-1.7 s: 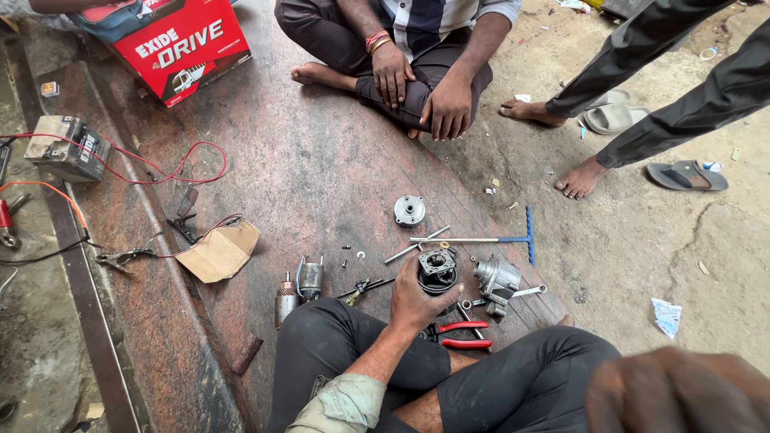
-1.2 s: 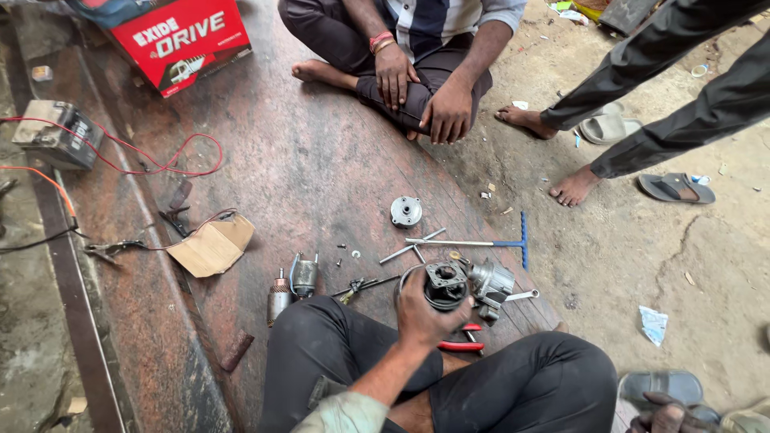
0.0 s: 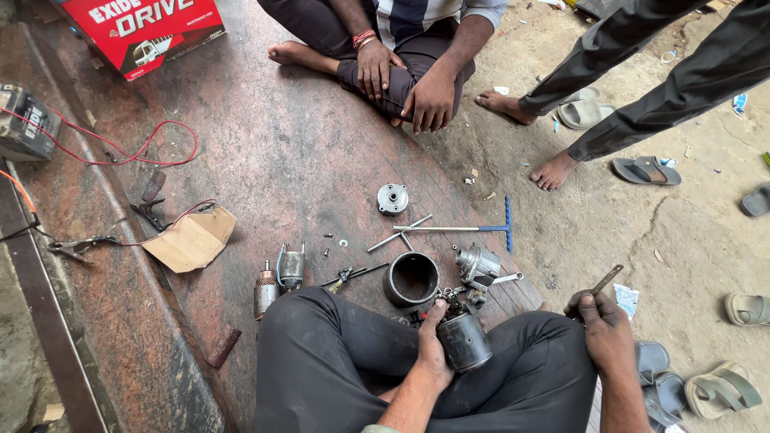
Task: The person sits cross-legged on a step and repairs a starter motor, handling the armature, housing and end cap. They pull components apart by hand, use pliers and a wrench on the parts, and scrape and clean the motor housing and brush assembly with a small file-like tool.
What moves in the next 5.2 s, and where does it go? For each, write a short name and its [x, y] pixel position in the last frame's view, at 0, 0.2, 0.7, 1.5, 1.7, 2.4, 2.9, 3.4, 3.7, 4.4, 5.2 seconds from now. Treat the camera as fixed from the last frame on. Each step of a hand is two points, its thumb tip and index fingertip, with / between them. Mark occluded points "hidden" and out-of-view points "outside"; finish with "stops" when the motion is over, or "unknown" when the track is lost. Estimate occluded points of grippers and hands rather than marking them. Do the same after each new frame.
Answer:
black motor housing with brush assembly: [461, 336] [465, 339] [455, 332] [447, 333] [445, 338] [434, 327] [437, 332] [443, 343] [438, 347] [442, 354] [437, 349]
thin flat metal scraping blade: [598, 289] [613, 291] [600, 358] [479, 376] [467, 381] [496, 344] [489, 363] [472, 367] [468, 378] [480, 396] [459, 382]
left hand: [440, 301]/[469, 310] [443, 300]/[472, 312] [434, 296]/[452, 298] [425, 294]/[452, 303] [427, 298]/[451, 306] [413, 293]/[445, 301] [409, 291]/[448, 301] [428, 289]/[451, 314] [430, 298]/[436, 321] [447, 322]/[439, 334] [435, 380]/[426, 326]
right hand: [585, 294]/[574, 301] [600, 293]/[584, 305] [587, 352]/[577, 355] [462, 358]/[465, 348] [455, 366]/[458, 352] [468, 343]/[473, 335] [458, 353]/[467, 349] [450, 348]/[461, 354] [442, 352]/[453, 359] [465, 388]/[460, 376] [460, 385]/[461, 374]

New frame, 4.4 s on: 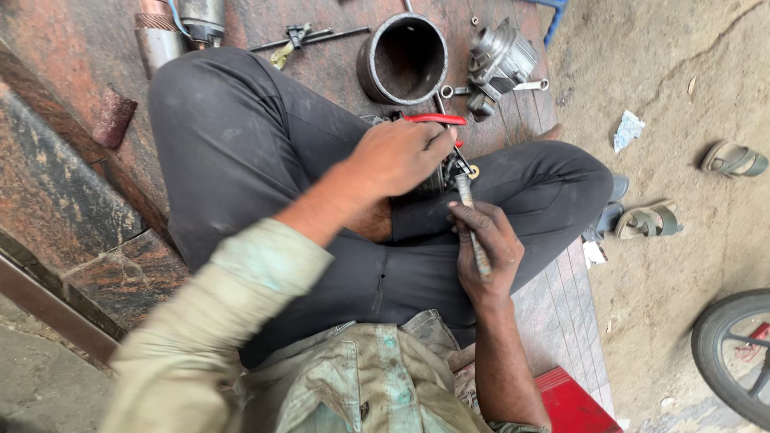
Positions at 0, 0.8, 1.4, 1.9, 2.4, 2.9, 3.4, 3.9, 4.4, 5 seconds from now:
black motor housing with brush assembly: [436, 171] [429, 162] [429, 155] [427, 166] [434, 165] [437, 165] [440, 170] [437, 177] [426, 176] [435, 162]
thin flat metal scraping blade: [473, 226] [447, 204] [441, 192] [449, 201] [452, 202] [447, 209] [452, 211] [455, 217] [441, 224] [443, 219]
left hand: [456, 133]/[437, 144] [419, 196]/[423, 131] [418, 184]/[428, 118] [405, 185]/[430, 133] [417, 173]/[449, 123] [425, 198]/[453, 126] [432, 201]/[466, 135] [421, 192]/[474, 131] [414, 213]/[417, 150] [421, 198]/[435, 116]
right hand: [456, 214]/[455, 202] [448, 208]/[452, 195] [440, 197]/[449, 200] [444, 186]/[453, 189] [447, 186]/[455, 189] [448, 210]/[453, 210] [452, 189]/[459, 190] [451, 184]/[459, 186] [434, 200]/[442, 199] [438, 201]/[441, 212]

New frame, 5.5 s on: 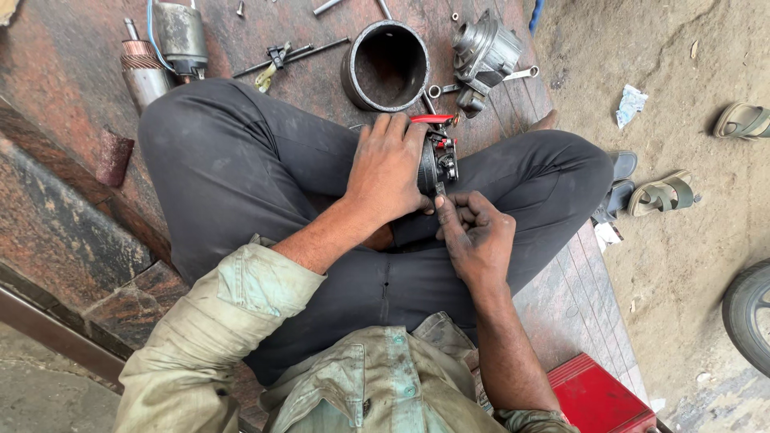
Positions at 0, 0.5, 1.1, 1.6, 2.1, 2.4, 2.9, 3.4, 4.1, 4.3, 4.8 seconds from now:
black motor housing with brush assembly: [430, 165] [432, 167] [432, 177] [435, 177] [431, 179] [430, 187] [434, 187] [440, 187] [436, 188] [441, 196] [441, 200]
thin flat metal scraping blade: [443, 202] [443, 199] [449, 234] [454, 239] [451, 236] [454, 235] [452, 242] [452, 241] [483, 267] [532, 244] [483, 124]
left hand: [428, 199]/[419, 134] [430, 202]/[423, 134] [421, 211]/[430, 141] [425, 206]/[434, 144] [428, 217]/[431, 145] [421, 225]/[422, 157] [421, 211]/[430, 158] [421, 199]/[438, 153] [422, 219]/[437, 157] [421, 227]/[438, 164] [425, 231]/[438, 162]
right hand: [440, 202]/[443, 205] [440, 197]/[443, 205] [437, 194]/[443, 213] [443, 196]/[448, 212] [440, 198]/[445, 214] [439, 195]/[445, 210] [441, 200]/[446, 215] [443, 202]/[448, 216] [481, 253]/[493, 217] [528, 247]/[539, 208] [466, 143]/[460, 142]

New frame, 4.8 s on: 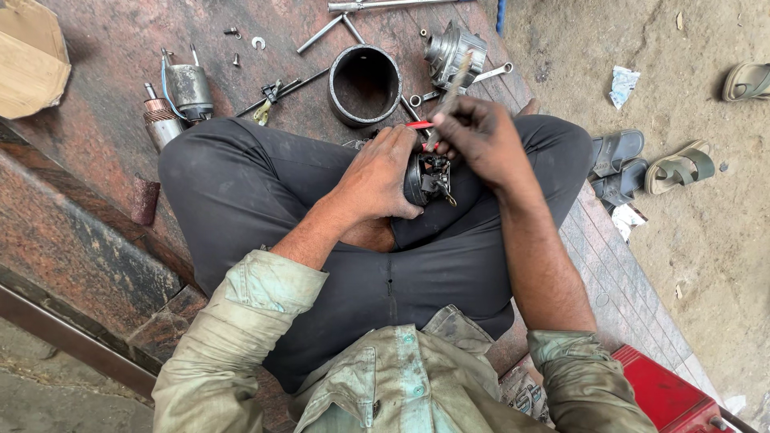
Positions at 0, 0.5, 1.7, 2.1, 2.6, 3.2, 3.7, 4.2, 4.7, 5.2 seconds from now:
black motor housing with brush assembly: [423, 178] [423, 181] [427, 169] [422, 146] outside outside outside stops
thin flat metal scraping blade: [449, 100] [430, 115] [497, 100] [541, 97] [521, 88] [482, 89] [498, 91] [487, 97] [522, 100] [605, 214]
small grey cylindrical solenoid with blue wire: [190, 90] [190, 90] [190, 90] [190, 90] [190, 90] [190, 90] [190, 90] [202, 94] [211, 41] [457, 176]
left hand: [415, 212]/[415, 143] [421, 216]/[411, 133] [422, 203]/[424, 132] [433, 181]/[425, 123] [298, 34]/outside outside [168, 40]/[73, 15] [225, 88]/[160, 57] [259, 48]/outside [484, 175]/[451, 135]
right hand: [435, 119]/[433, 121] [420, 141]/[422, 141] [470, 122]/[465, 122] [513, 117]/[508, 108] [499, 104]/[491, 97] [464, 103]/[459, 100] [481, 113]/[473, 106] [472, 120]/[462, 114] [500, 123]/[488, 115] [550, 203]/[554, 192]

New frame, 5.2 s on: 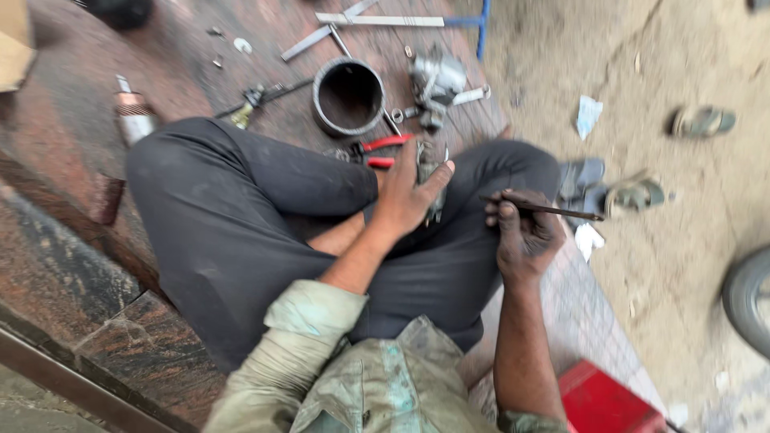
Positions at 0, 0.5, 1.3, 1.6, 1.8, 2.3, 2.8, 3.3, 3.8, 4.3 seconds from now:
thin flat metal scraping blade: [544, 209] [466, 237] [460, 237] [462, 242] [463, 240] [464, 238] [460, 244] [460, 228] [463, 239] [461, 236]
small grey cylindrical solenoid with blue wire: [431, 178] [439, 183] [434, 189] [434, 190] [431, 190] [432, 194] stops
left hand: [453, 175]/[428, 141] [457, 222]/[446, 138] [449, 219]/[435, 159] [449, 223]/[436, 161] [452, 225]/[436, 165] [446, 230]/[437, 167] [446, 233]/[438, 170] stops
right hand: [503, 200]/[506, 191] [449, 212]/[458, 209] [451, 216]/[453, 210] [456, 223]/[455, 215] [456, 220]/[456, 213] [455, 221]/[458, 215] [456, 222]/[456, 215] [457, 217]/[457, 205] [452, 217]/[458, 207] [451, 218]/[456, 213]

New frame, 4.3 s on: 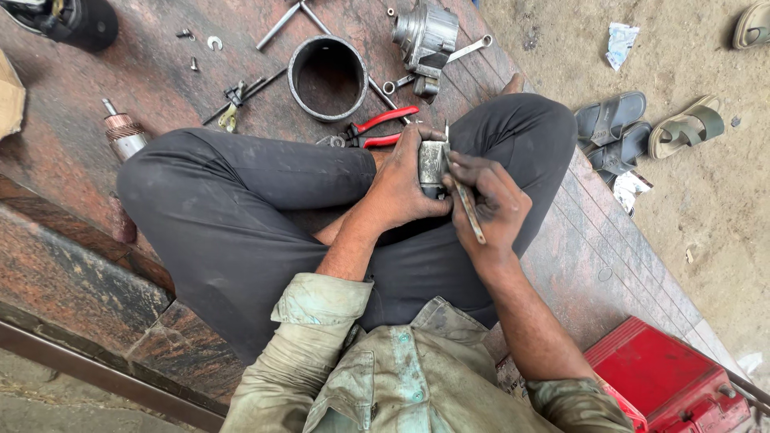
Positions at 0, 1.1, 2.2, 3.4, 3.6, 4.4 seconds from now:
thin flat metal scraping blade: [464, 201] [459, 217] [459, 245] [471, 137] [489, 131] [489, 152]
left hand: [450, 204]/[433, 136] [453, 206]/[435, 136] [454, 217]/[438, 141] [444, 214]/[441, 142] [439, 215]/[443, 146] [436, 215]/[443, 145]
right hand: [451, 183]/[456, 176] [452, 200]/[452, 194] [452, 217]/[451, 212] [446, 172]/[455, 165] [449, 162]/[463, 161] [453, 168]/[468, 166]

